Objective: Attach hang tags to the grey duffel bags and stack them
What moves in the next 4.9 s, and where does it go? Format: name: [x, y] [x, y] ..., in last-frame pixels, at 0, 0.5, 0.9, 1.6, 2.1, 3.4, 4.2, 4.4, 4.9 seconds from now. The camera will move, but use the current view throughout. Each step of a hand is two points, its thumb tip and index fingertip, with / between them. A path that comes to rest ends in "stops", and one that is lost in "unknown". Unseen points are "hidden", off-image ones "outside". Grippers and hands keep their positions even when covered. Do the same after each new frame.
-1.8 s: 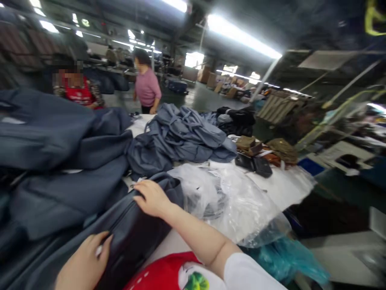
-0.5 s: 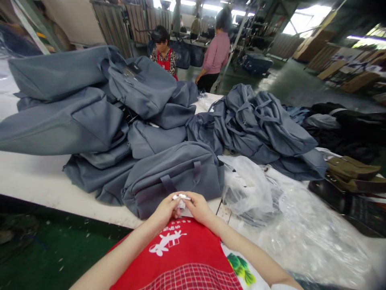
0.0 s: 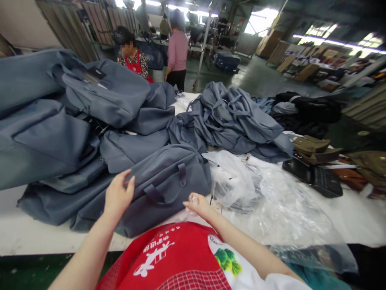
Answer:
black and white hang tags: hidden hidden hidden [240, 157] [208, 177] [194, 205] [189, 185] stops
small white wad: [195, 200] [196, 211] [176, 215] [170, 195] hidden hidden hidden hidden hidden
left hand: [135, 178]/[132, 172] [198, 212]/[206, 199] [183, 212]/[185, 213] [179, 192]/[181, 191] [204, 181]/[204, 181] [193, 198]/[193, 203] [184, 192]/[186, 189] stops
right hand: [186, 206]/[191, 206] [192, 201]/[188, 205] [223, 178]/[220, 175] [238, 156]/[235, 155] [221, 158]/[216, 157] [203, 196]/[203, 197] [206, 179]/[203, 184] [210, 176]/[207, 183] [199, 187]/[194, 185]

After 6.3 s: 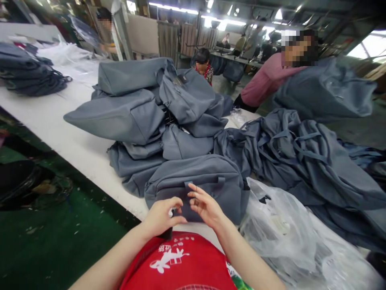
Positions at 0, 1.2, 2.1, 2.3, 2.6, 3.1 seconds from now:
grey duffel bag: [196, 185] [196, 193] [205, 193] [207, 192] [208, 191] [202, 192]
black and white hang tags: [167, 227] hidden hidden hidden [183, 193] [196, 188]
small white wad: [172, 213] [159, 175] hidden hidden hidden [183, 191]
left hand: [185, 217]/[182, 208] [184, 179]/[182, 181] unknown
right hand: [196, 195]/[191, 186] [187, 176]/[182, 175] [202, 181]/[202, 180] [213, 187]/[213, 187] [212, 179]/[204, 177] [187, 232]/[182, 203]

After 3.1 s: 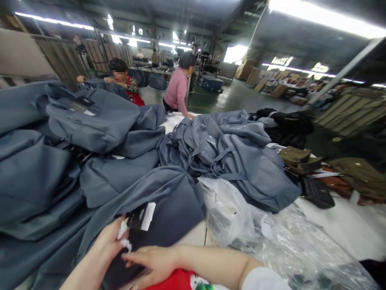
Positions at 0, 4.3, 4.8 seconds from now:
grey duffel bag: [145, 222] outside outside
black and white hang tags: [142, 219] outside outside
small white wad: [124, 236] [132, 246] hidden
left hand: [129, 212]/[127, 220] [135, 248]/[141, 241] [98, 195]/[107, 189]

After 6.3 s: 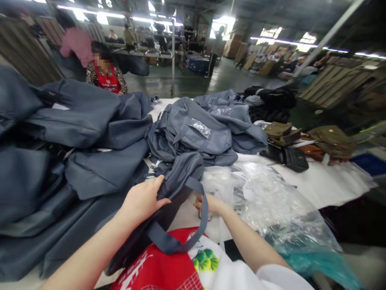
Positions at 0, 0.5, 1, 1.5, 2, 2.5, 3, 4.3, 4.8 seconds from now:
grey duffel bag: [160, 209] [166, 206] [138, 219] [135, 207] [144, 215] [147, 216] [150, 212] [139, 226] [140, 228]
small white wad: hidden hidden [70, 280] [115, 227] [140, 237] hidden hidden hidden hidden
folded grey shoulder strap: hidden hidden hidden hidden hidden hidden hidden [93, 254] [106, 249]
left hand: [168, 195]/[163, 178] [162, 187]/[160, 178] [76, 272]/[75, 277] [75, 250]/[109, 211] [108, 204]/[110, 199] [127, 223]/[128, 216] [118, 240]/[116, 229] [94, 262]/[90, 246] [92, 274]/[90, 264]
right hand: [193, 198]/[200, 205] [173, 188]/[165, 175] [157, 198]/[157, 195] [121, 248]/[109, 223] [138, 236]/[142, 233] unknown

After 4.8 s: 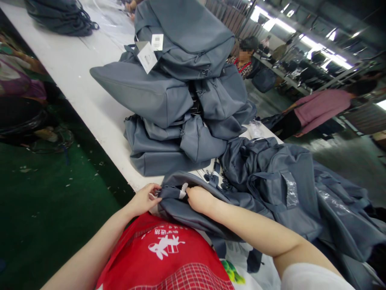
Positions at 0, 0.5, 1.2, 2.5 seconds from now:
grey duffel bag: [199, 209] [201, 211] [196, 209] [220, 211]
left hand: [161, 197]/[161, 189] [164, 194]/[167, 194] [155, 187]/[155, 188] [218, 209]/[218, 209]

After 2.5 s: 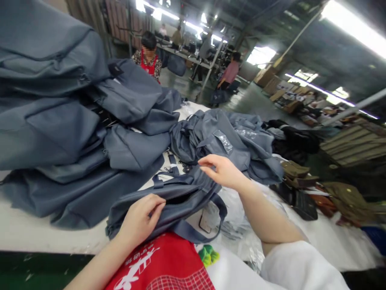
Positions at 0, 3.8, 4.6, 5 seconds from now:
grey duffel bag: [166, 205] hidden [161, 197] [162, 196]
right hand: [202, 170]/[197, 166] [234, 182]/[231, 186] [214, 187]/[216, 187] [224, 193]/[225, 195]

